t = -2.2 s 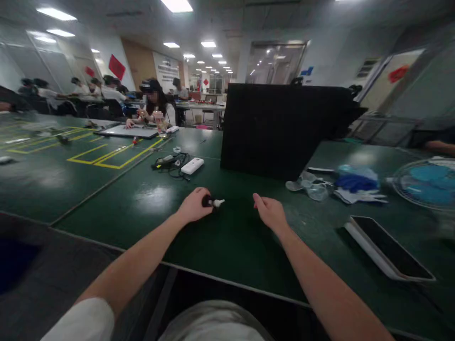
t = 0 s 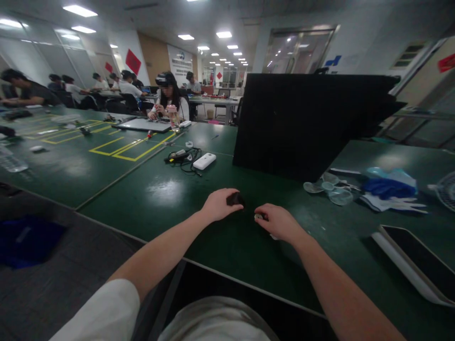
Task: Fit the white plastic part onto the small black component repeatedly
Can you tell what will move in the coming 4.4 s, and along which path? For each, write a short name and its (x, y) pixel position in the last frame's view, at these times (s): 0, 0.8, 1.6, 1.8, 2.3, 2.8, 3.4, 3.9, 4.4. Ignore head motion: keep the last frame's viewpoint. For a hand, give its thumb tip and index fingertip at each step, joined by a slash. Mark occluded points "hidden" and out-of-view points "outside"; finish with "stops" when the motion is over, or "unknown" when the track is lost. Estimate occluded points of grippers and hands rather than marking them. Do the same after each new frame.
small black housing: (235, 199) (242, 207) (240, 204) (239, 205) (240, 205) (239, 205) (240, 206) (186, 185) (173, 173)
white plastic shaft part: (274, 237) hidden (263, 209) (255, 210) (252, 211) (250, 210) (252, 211) (196, 184) (257, 205)
small white gear disc: (257, 217) (249, 210) (242, 205) (241, 206) (243, 207) (243, 207) (244, 208) (213, 200) (187, 193)
left hand: (241, 206)/(238, 192) (247, 217)/(247, 202) (241, 210)/(241, 197) (241, 210)/(240, 197) (243, 212)/(242, 198) (244, 213)/(242, 199) (244, 214)/(243, 200) (189, 190)/(188, 177) (177, 177)/(170, 168)
right hand: (256, 218)/(254, 214) (259, 212)/(253, 210) (263, 214)/(263, 209) (256, 212)/(250, 208) (253, 213)/(248, 209) (252, 210)/(249, 210) (270, 194)/(271, 217) (265, 197)/(269, 217) (266, 196)/(268, 216)

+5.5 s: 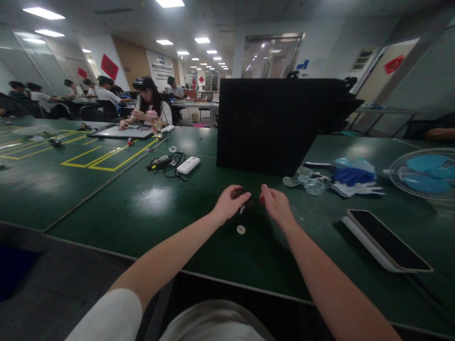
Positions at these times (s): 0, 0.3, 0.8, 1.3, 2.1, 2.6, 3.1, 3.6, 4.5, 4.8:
small black housing: (240, 194) (217, 200) (224, 210) (226, 210) (225, 210) (226, 210) (224, 209) (223, 208) (224, 208) (215, 205)
white plastic shaft part: (242, 208) (242, 208) (242, 208) (242, 208) (242, 208) (242, 205) (245, 201) (232, 208) (233, 213) (224, 209)
small white gear disc: (241, 229) (240, 229) (230, 210) (226, 211) (228, 212) (227, 210) (226, 209) (226, 208) (226, 210) (218, 206)
left hand: (247, 195)/(243, 190) (223, 205)/(220, 193) (228, 219)/(228, 203) (225, 217)/(226, 202) (226, 217)/(227, 202) (226, 215)/(225, 202) (226, 214)/(224, 202) (226, 214)/(222, 203) (227, 216)/(226, 199) (216, 210)/(219, 197)
right hand: (261, 187)/(259, 200) (238, 233)/(237, 224) (234, 214)/(232, 212) (243, 203)/(241, 202) (236, 210)/(233, 210) (244, 205)/(243, 204) (245, 202)/(245, 203) (237, 206)/(236, 207) (231, 220)/(231, 204) (234, 210)/(235, 201)

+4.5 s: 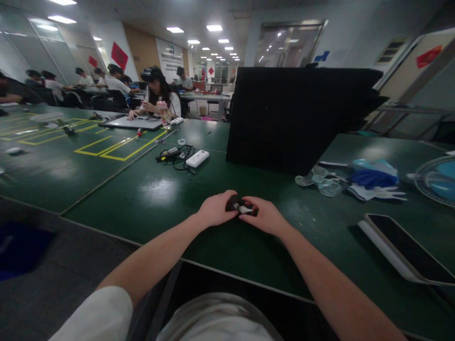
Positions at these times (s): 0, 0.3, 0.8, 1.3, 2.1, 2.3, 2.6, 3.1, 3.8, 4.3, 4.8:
small black housing: (235, 204) (225, 200) (193, 183) (204, 186) (237, 183) (223, 193) (229, 201) (233, 205) (232, 204) stops
white plastic shaft part: (245, 209) (235, 204) (201, 188) (220, 195) (256, 210) hidden hidden hidden (267, 216) (247, 203) (241, 204)
small white gear disc: (237, 206) (228, 201) (195, 192) (211, 200) (245, 218) (244, 218) (246, 207) (238, 207) (232, 204) stops
left hand: (237, 212)/(237, 194) (226, 204)/(229, 192) (189, 189)/(197, 182) (205, 185)/(201, 180) (238, 187)/(235, 176) (227, 198)/(225, 185) (229, 207)/(230, 193) (236, 216)/(237, 201) (231, 210)/(233, 196) stops
right hand: (242, 216)/(242, 199) (245, 206)/(246, 197) (246, 205)/(245, 205) (253, 198)/(250, 206) (259, 201)/(257, 200) (243, 219)/(240, 214) (246, 211)/(243, 209) (242, 209)/(237, 208) (271, 217)/(267, 215) (249, 202)/(249, 202) (243, 205)/(244, 207)

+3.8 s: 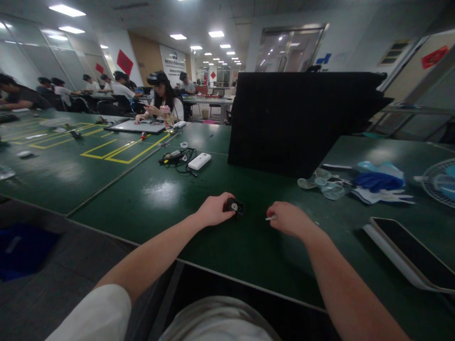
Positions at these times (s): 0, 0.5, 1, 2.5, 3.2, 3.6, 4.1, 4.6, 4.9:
small black housing: (233, 207) (233, 206) (232, 205) hidden (239, 192) (275, 208) (231, 198) (235, 204) (239, 205)
white plastic shaft part: (269, 219) (248, 206) (242, 207) (271, 223) stops
small white gear disc: (234, 207) (234, 207) (235, 205) (181, 189) hidden hidden (251, 207) (240, 204) (241, 205)
left hand: (233, 213)/(234, 199) (234, 213)/(235, 200) (235, 213)/(236, 201) (174, 186)/(180, 179) (243, 197)/(239, 186) (276, 213)/(273, 200) (229, 203)/(231, 190) (240, 213)/(242, 200) (239, 212)/(241, 199)
right hand: (273, 220)/(269, 218) (251, 204)/(250, 204) (244, 207)/(246, 210) (259, 195)/(260, 212) (284, 185)/(273, 200) (295, 181)/(280, 194) (251, 209)/(246, 205) (244, 208)/(239, 208) (260, 204)/(259, 204)

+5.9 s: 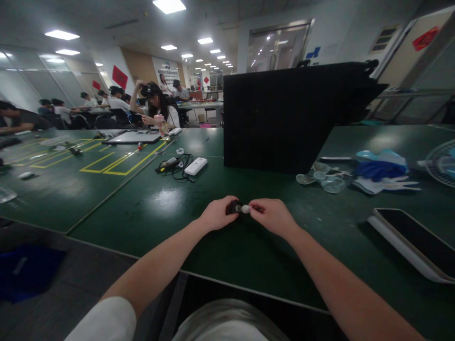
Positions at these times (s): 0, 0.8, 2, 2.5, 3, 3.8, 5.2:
small black housing: (234, 207) (196, 195) (250, 196) (249, 199) (230, 200) (238, 208) (237, 207)
white plastic shaft part: (246, 208) (206, 194) hidden (272, 227) (272, 227) (272, 227) (247, 211)
small white gear disc: (238, 208) hidden hidden (249, 224) (249, 220) (240, 208) (240, 207)
left hand: (237, 215)/(239, 201) (198, 202)/(198, 188) (253, 201)/(248, 191) (249, 200)/(248, 191) (230, 205)/(230, 192) (241, 213)/(242, 200) (240, 214)/(241, 200)
right hand: (250, 209)/(248, 211) (260, 193)/(265, 210) (280, 183)/(273, 196) (277, 186)/(267, 192) (248, 223)/(243, 218) (257, 211)/(251, 209) (263, 191)/(265, 205)

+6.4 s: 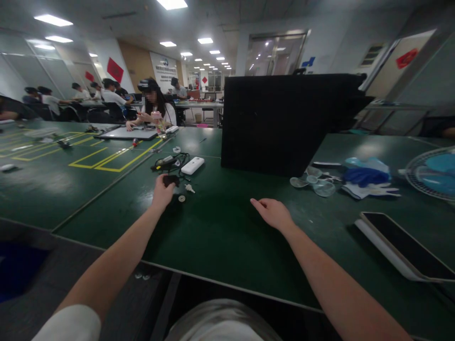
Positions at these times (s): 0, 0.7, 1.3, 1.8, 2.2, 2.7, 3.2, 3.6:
small black housing: (171, 181) (249, 200) (219, 184) (227, 203) (227, 206) (229, 206) (228, 202) (230, 207)
white plastic shaft part: (190, 189) (190, 189) (190, 189) (190, 189) (190, 189) (190, 189) (242, 197) (251, 202)
small white gear disc: (182, 198) (182, 198) (182, 198) (210, 203) (234, 208) (232, 206) (226, 200) (231, 206)
left hand: (173, 183)/(169, 173) (249, 205)/(246, 195) (217, 181)/(218, 179) (228, 209)/(229, 195) (233, 214)/(234, 201) (232, 214)/(233, 200) (226, 207)/(226, 194) (230, 212)/(231, 199)
right hand: (252, 200)/(257, 212) (257, 196)/(260, 211) (243, 210)/(243, 201) (241, 208)/(240, 206) (234, 211)/(229, 210) (235, 216)/(231, 210) (251, 204)/(238, 194) (251, 200)/(248, 201)

